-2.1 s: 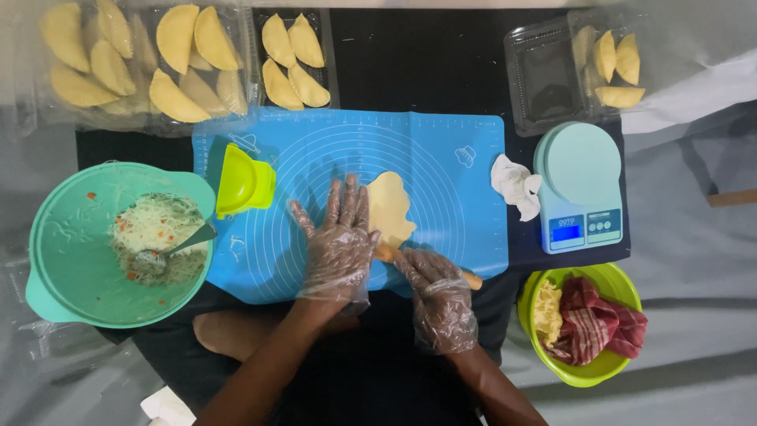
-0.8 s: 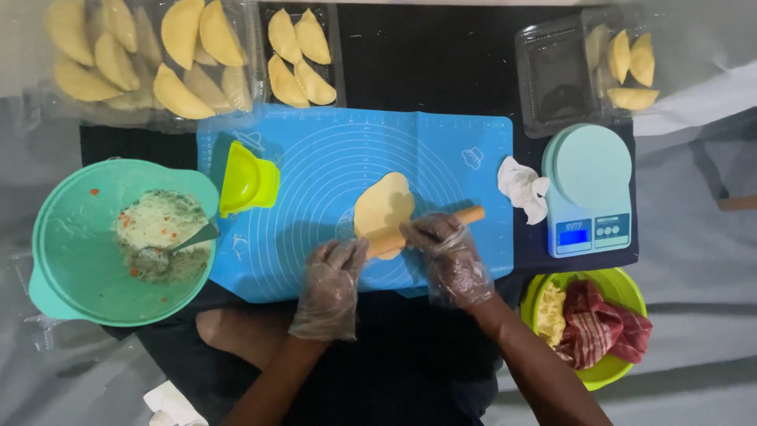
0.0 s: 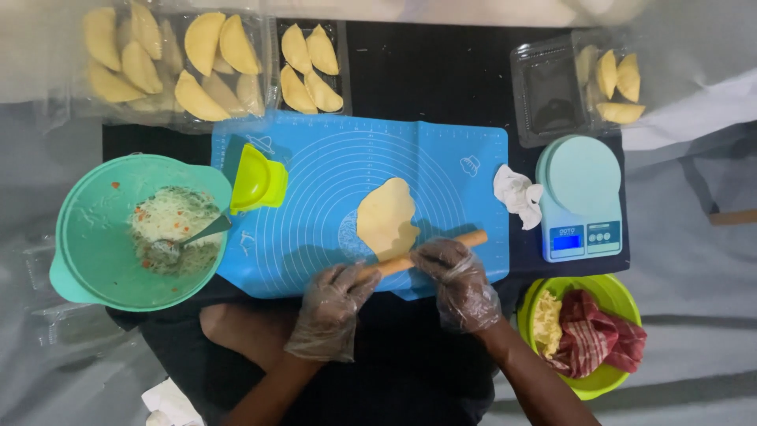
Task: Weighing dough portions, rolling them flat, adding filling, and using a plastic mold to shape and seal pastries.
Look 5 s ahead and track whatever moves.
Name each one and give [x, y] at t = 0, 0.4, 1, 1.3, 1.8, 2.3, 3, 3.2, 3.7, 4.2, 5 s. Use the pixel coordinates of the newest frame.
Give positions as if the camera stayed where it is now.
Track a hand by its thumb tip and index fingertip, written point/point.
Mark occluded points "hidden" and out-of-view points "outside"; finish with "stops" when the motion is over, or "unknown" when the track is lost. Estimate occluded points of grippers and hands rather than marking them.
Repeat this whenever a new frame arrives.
wooden rolling pin: [412, 260] [412, 278] [401, 264] [360, 253] [332, 235] [322, 236] [338, 218] [329, 214] [328, 211] [337, 217] [350, 226]
left hand: [370, 293]/[377, 273] [368, 309]/[379, 294] [355, 304]/[354, 276] [340, 309]/[328, 283] [321, 287]/[312, 267] [319, 269]/[300, 249] [326, 257]/[313, 232] [325, 252]/[313, 231] [327, 245]/[317, 231] [317, 250]/[319, 217] [334, 254]/[323, 228]
right hand: [426, 269]/[409, 257] [427, 292]/[411, 266] [409, 271]/[393, 253] [352, 233]/[345, 207] [309, 186]/[311, 127] [286, 170]/[310, 107] [323, 182]/[331, 123] [308, 167]/[318, 98] [298, 156]/[333, 84] [314, 171]/[334, 115] [336, 187]/[349, 130]

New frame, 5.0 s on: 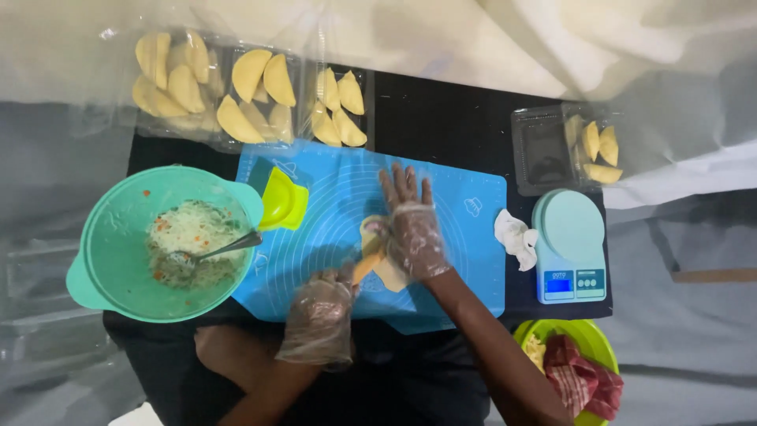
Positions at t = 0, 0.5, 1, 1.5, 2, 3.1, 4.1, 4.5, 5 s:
wooden rolling pin: [373, 260] [349, 242] [375, 261] [350, 233] [372, 243] [372, 213] [377, 203] [381, 218] [379, 254]
left hand: [352, 287]/[344, 261] [336, 270]/[326, 243] [355, 284]/[349, 258] [348, 238]/[330, 237] [353, 254]/[334, 252] [363, 217]/[366, 201] [365, 172]/[366, 136] [374, 205]/[372, 166] [356, 262]/[363, 227]
right hand: [364, 222]/[382, 171] [330, 192]/[352, 140] [373, 221]/[393, 172] [349, 174]/[379, 123] [387, 198]/[410, 153] [410, 152]/[440, 114] [414, 157]/[437, 113] [404, 189]/[438, 144] [405, 253]/[408, 219]

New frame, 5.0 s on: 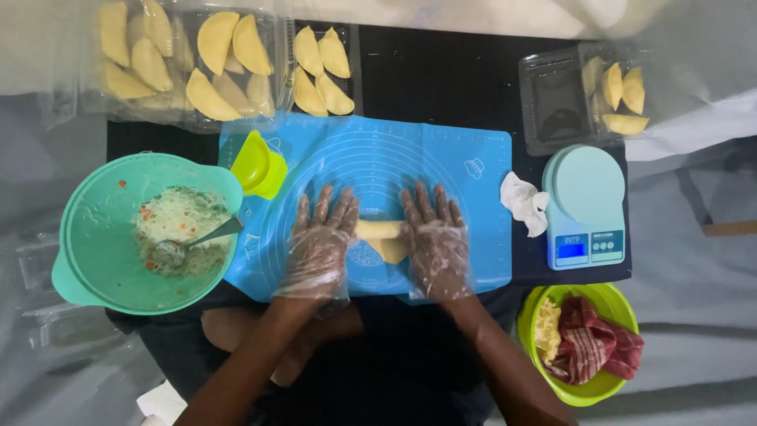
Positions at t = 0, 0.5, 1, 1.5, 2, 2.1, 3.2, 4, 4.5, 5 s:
wooden rolling pin: [375, 230] [372, 250] [369, 262] [375, 232] [372, 230] [374, 231] [371, 206] [369, 183] [379, 203] [375, 194]
flattened piece of dough: [383, 239] [376, 250] [375, 259] [383, 234] [402, 235] [405, 234] [392, 224] [383, 215] stops
left hand: [352, 238]/[357, 201] [336, 272]/[356, 232] [335, 283]/[354, 245] [364, 227]/[361, 188] [400, 244]/[397, 220] [400, 241]/[400, 223] [407, 239]/[398, 240] [377, 237]/[380, 229] [361, 211]/[367, 205] [370, 195]/[360, 155]
right hand: [402, 227]/[404, 190] [405, 273]/[395, 232] [403, 290]/[395, 249] [405, 228]/[415, 180] [425, 219]/[430, 178] [428, 219]/[431, 183] [416, 171]/[426, 122] [402, 187]/[413, 150] [426, 198]/[425, 185] [415, 176]/[406, 123]

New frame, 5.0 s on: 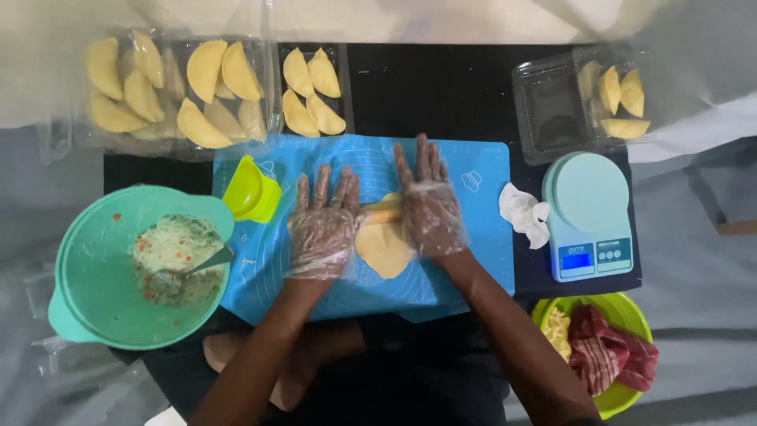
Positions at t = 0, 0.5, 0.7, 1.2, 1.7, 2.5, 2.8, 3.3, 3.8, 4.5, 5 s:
wooden rolling pin: [370, 214] [369, 189] [365, 187] [373, 229] [372, 261] [373, 299] [384, 274] [410, 281] [396, 275] [450, 293] [484, 208]
left hand: [365, 215]/[355, 175] [373, 197]/[354, 164] [363, 202]/[354, 181] [362, 244]/[356, 200] [336, 291]/[357, 247] [359, 285]/[379, 280] [411, 244]/[417, 219] [474, 229]/[481, 187] [429, 210]/[428, 172] [528, 241]/[529, 195] [398, 197]/[401, 174]
right hand: [409, 195]/[397, 144] [401, 141]/[412, 83] [400, 149]/[405, 102] [401, 222]/[404, 187] [402, 289]/[394, 249] [409, 340]/[403, 315] [416, 330]/[412, 312] [426, 329]/[418, 312] [427, 336]/[416, 311] [462, 332]/[451, 317] [499, 256]/[508, 227]

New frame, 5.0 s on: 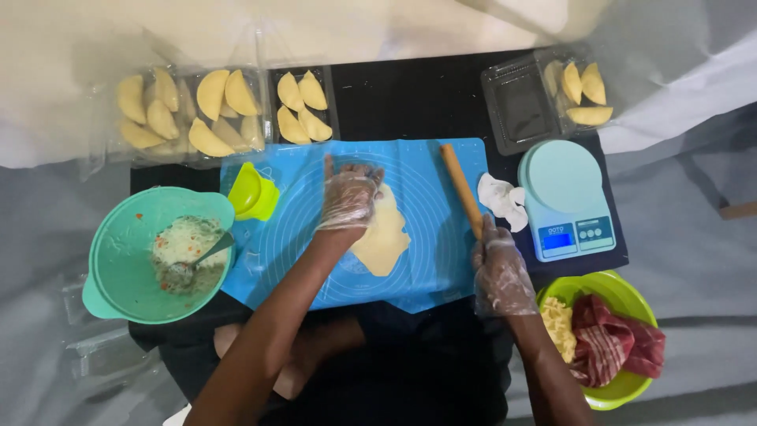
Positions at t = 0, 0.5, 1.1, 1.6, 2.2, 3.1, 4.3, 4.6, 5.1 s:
wooden rolling pin: [470, 207] [462, 202] [460, 203] [473, 197] [479, 205] [479, 205] [384, 261] [400, 260] [409, 261]
flattened piece of dough: [378, 231] [375, 237] [375, 240] [376, 240] [379, 243] [376, 257] [369, 230] stops
left hand: [382, 201]/[384, 180] [379, 196]/[380, 185] [380, 189]/[376, 191] [385, 191]/[385, 187] [383, 202]/[385, 203] [324, 261]/[320, 252] [385, 211]/[388, 179] [435, 203]/[444, 163] [458, 195]/[468, 157]
right hand: [479, 247]/[486, 219] [480, 234]/[480, 221] [473, 243]/[482, 224] [507, 235]/[508, 227] [449, 244]/[445, 217] [386, 230]/[383, 224] [406, 303]/[406, 270] [412, 307]/[423, 286] [412, 305]/[411, 292]

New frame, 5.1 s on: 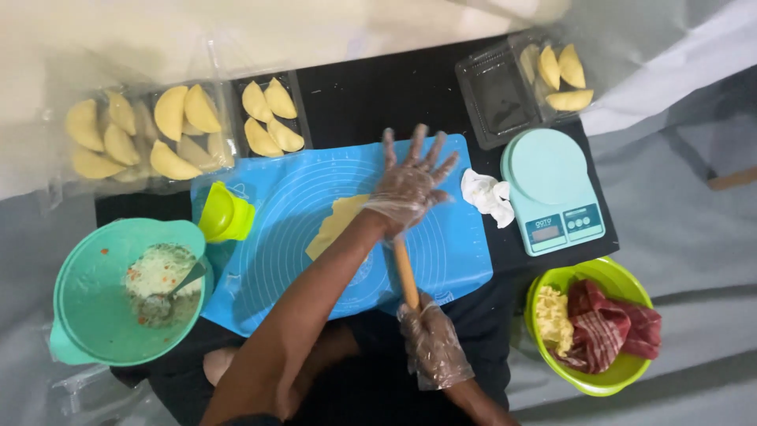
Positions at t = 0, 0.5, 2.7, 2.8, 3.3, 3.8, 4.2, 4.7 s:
wooden rolling pin: [402, 258] [386, 272] [365, 236] [367, 236] [390, 240] [393, 249] [370, 232] [376, 254]
left hand: [446, 192]/[454, 150] [409, 200]/[406, 158] [347, 259]/[324, 258] [348, 263]/[333, 257] [360, 279]/[358, 249] [371, 285]/[371, 259] [324, 278]/[325, 253] [347, 285]/[348, 260]
right hand: [403, 311]/[403, 296] [392, 319]/[385, 315] [387, 225]/[375, 207] [381, 231]/[372, 209] [385, 233]/[377, 216] [402, 247]/[380, 229] [370, 231]/[366, 212] [406, 258]/[383, 231]

